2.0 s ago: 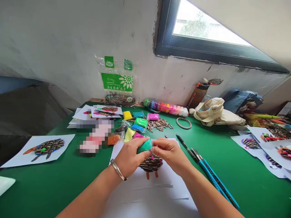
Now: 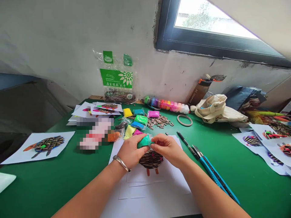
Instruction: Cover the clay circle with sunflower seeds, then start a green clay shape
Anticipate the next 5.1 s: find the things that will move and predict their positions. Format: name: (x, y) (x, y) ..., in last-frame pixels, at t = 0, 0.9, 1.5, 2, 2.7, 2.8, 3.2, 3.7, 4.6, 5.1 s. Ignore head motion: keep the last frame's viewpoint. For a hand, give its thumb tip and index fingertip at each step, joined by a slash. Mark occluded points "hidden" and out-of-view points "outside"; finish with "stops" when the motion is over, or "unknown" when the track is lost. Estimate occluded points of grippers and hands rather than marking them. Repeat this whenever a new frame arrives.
teal-green clay packet: (145, 142) (145, 141) (144, 141) (141, 137) stops
left hand: (147, 146)/(148, 135) (148, 145)/(147, 134) (147, 144)/(144, 133) (143, 140)/(142, 129) (146, 137)/(150, 141) (146, 138)/(150, 140) (147, 138)/(152, 138) (150, 140)/(153, 138) (152, 139)/(151, 140) (153, 137)/(155, 146)
right hand: (151, 145)/(151, 145) (154, 139)/(155, 138) (153, 140)/(154, 142) (158, 134)/(158, 138) (149, 145)/(142, 148) (150, 144)/(143, 146) (151, 144)/(144, 141) (152, 144)/(144, 136) (149, 144)/(145, 136) (148, 142)/(143, 139)

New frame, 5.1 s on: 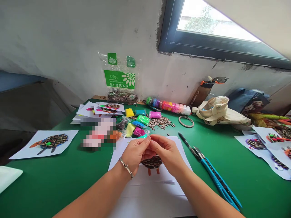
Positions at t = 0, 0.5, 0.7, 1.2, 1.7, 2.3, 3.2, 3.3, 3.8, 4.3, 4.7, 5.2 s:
left hand: (155, 137)/(156, 145) (156, 136)/(160, 149) (154, 135)/(160, 144) (153, 135)/(158, 140) (153, 134)/(158, 140) (148, 138)/(149, 138) (150, 161)/(154, 160) (149, 164)/(154, 159) (152, 164)/(156, 160) (152, 163)/(156, 159) (148, 159)/(152, 153) (144, 154)/(148, 151)
right hand: (150, 141)/(145, 138) (151, 142)/(147, 147) (154, 139)/(147, 143) (152, 141)/(148, 134) (158, 138)/(154, 139) (165, 159)/(162, 163) (165, 171)/(160, 176) (164, 170)/(161, 177) (162, 168)/(160, 175) (161, 165)/(159, 170) (164, 159)/(159, 159) (162, 160)/(157, 161)

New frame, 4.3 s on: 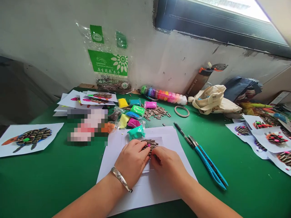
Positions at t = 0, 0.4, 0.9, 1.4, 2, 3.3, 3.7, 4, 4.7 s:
left hand: (147, 154)/(151, 150) (143, 150)/(147, 144) (139, 146)/(142, 143) (138, 145)/(141, 145) (136, 145)/(141, 146) (132, 143)/(137, 142) (129, 140)/(135, 134) stops
right hand: (156, 155)/(154, 161) (160, 150)/(154, 150) (157, 151)/(152, 152) (149, 153)/(143, 157) (153, 156)/(143, 157) (162, 142)/(154, 138) (161, 141)/(156, 139) (160, 140)/(155, 136) (161, 142)/(155, 139)

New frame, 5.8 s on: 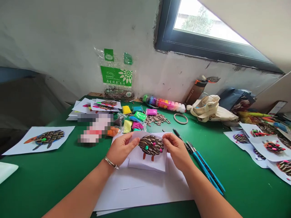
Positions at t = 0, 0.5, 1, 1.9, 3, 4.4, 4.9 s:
small green clay ball: (147, 148) (146, 145) (145, 144) (144, 141) hidden hidden hidden
paper card with sunflower-seed hedgehog: (151, 146) (149, 145) (148, 144) (148, 140) (106, 104) stops
small blank white paper sheet: (145, 166) (145, 166) (145, 166) (145, 166) (145, 166) (147, 161) (149, 159)
left hand: (140, 138)/(140, 137) (140, 138)/(137, 143) (138, 136)/(135, 143) (134, 132)/(134, 138) unknown
right hand: (162, 139)/(162, 141) (165, 136)/(161, 136) (161, 140)/(153, 139) (158, 145)/(153, 143) (160, 139)/(155, 140) (162, 146)/(159, 139) (166, 143)/(163, 142)

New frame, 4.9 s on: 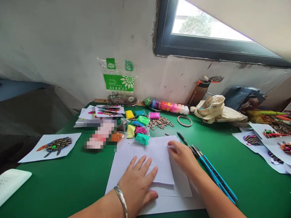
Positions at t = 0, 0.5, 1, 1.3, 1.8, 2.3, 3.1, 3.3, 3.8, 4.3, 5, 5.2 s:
teal-green clay packet: (142, 139) (142, 139) (142, 139) (142, 139) (142, 139) (142, 139) (147, 135) (149, 134) (146, 147) (144, 146) (144, 149) (145, 151)
small blank white paper sheet: (154, 165) (161, 162) (152, 145) (151, 140) (147, 163) stops
left hand: (155, 197)/(158, 170) (155, 179)/(155, 165) (150, 166)/(154, 164) (146, 155)/(145, 167) (150, 180)/(155, 162) (157, 178)/(156, 161) (155, 183)/(154, 167) (148, 158)/(152, 146) (147, 152)/(150, 151) (147, 149)/(148, 152) (148, 151)/(147, 157) (150, 153)/(149, 158)
right hand: (171, 147)/(167, 145) (172, 139)/(166, 140) (159, 162)/(150, 160) (152, 187)/(142, 175) (165, 200)/(155, 196) (162, 164)/(162, 169) (152, 142)/(146, 131) (155, 140)/(149, 130) (156, 139)/(150, 138) (154, 144)/(153, 140) (151, 149)/(152, 147) (150, 152)/(154, 153)

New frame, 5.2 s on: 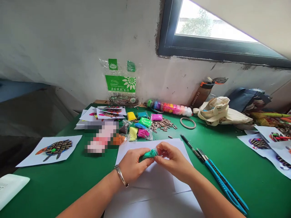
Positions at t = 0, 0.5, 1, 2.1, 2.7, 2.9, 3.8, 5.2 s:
teal-green clay packet: (149, 155) (137, 137) stops
small blank white paper sheet: (152, 173) (152, 173) (152, 173) (152, 173) (152, 173) (152, 173) (161, 168) (155, 162)
black pen: (191, 148) (187, 143) (184, 138) (167, 156) (166, 154) (165, 153) (174, 151) (181, 147)
left hand: (154, 158)/(153, 163) (139, 139)/(136, 131) (136, 141)/(138, 130) (170, 195)/(168, 168) (169, 191)/(168, 164) (165, 187)/(165, 163) (159, 177)/(160, 159) (154, 171)/(148, 149)
right hand: (155, 156)/(159, 158) (174, 139)/(172, 136) (190, 143)/(182, 131) (166, 156)/(161, 151) (166, 153)/(161, 151) (166, 153)/(162, 151) (167, 148)/(165, 144) (175, 141)/(170, 139)

